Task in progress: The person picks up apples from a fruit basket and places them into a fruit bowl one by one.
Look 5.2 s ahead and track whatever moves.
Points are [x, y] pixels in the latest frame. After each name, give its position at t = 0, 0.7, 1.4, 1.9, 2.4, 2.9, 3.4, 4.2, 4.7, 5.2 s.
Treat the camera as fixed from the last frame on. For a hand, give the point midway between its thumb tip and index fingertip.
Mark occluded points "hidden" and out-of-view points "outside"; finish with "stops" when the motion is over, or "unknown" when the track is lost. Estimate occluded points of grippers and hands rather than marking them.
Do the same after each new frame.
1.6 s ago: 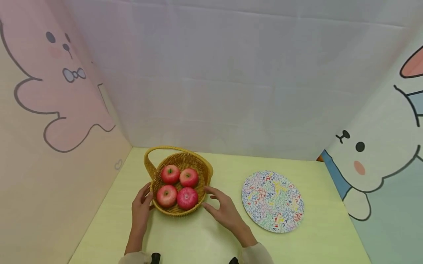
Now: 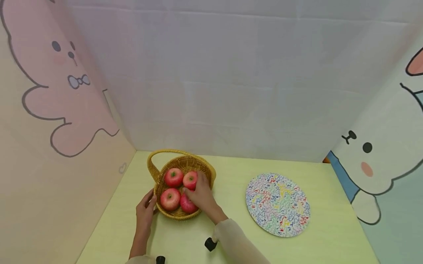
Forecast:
red apple: [191, 180] [191, 180] [191, 179] [191, 176] [191, 173] [190, 177] [190, 181] [193, 187] [197, 191] [203, 195]
right hand: [190, 179] [190, 178] [192, 178] [190, 173] [190, 171] [189, 174] [189, 179] [191, 185] [196, 188] [203, 193]

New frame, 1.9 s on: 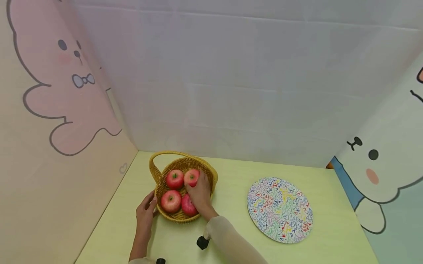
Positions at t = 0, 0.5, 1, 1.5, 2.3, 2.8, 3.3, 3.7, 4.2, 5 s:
red apple: [192, 178] [192, 176] [191, 180] [192, 184] [194, 191] [199, 195] [205, 199] [210, 201] [221, 200] [239, 192]
right hand: [192, 176] [192, 173] [191, 177] [191, 182] [193, 188] [198, 192] [204, 197] [209, 200] [220, 200] [239, 192]

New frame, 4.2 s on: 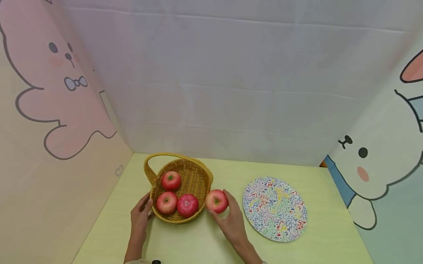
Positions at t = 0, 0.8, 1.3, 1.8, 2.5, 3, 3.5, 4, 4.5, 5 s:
red apple: [217, 201] [235, 192] [241, 189] [249, 187] [258, 186] stops
right hand: [216, 201] [235, 192] [241, 189] [249, 186] [258, 185] [259, 185] [260, 186] [261, 185] [261, 184] [263, 181]

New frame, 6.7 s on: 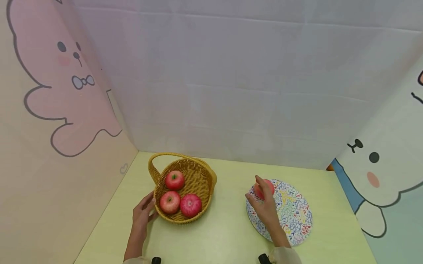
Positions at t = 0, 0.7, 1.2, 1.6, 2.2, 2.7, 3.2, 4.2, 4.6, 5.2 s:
right hand: [250, 186] [237, 192] [226, 197] [219, 200] [211, 203] [209, 204] [200, 204] [189, 202] stops

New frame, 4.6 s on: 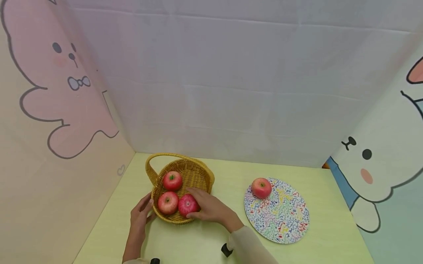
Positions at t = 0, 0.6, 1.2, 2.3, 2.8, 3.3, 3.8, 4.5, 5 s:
deep pink-red apple: [188, 205] [188, 205] [188, 205] [190, 202] [195, 202] [205, 201] [219, 199] [241, 192] [260, 186]
right hand: [185, 202] [185, 201] [185, 203] [187, 200] [192, 201] [202, 200] [217, 198] [240, 191] [260, 184]

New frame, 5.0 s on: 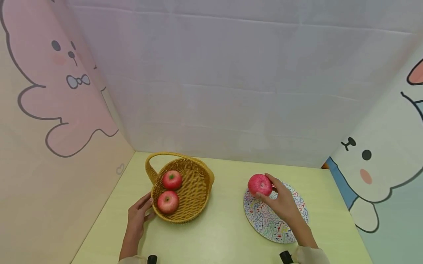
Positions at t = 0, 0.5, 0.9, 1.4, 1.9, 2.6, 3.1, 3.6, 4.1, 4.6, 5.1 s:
deep pink-red apple: [260, 186] [275, 186] [283, 190] [289, 194] [286, 194] stops
right hand: [259, 184] [276, 184] [284, 188] [289, 192] [287, 192] [285, 191] [285, 190] [289, 187] [286, 183] [272, 184] [252, 188]

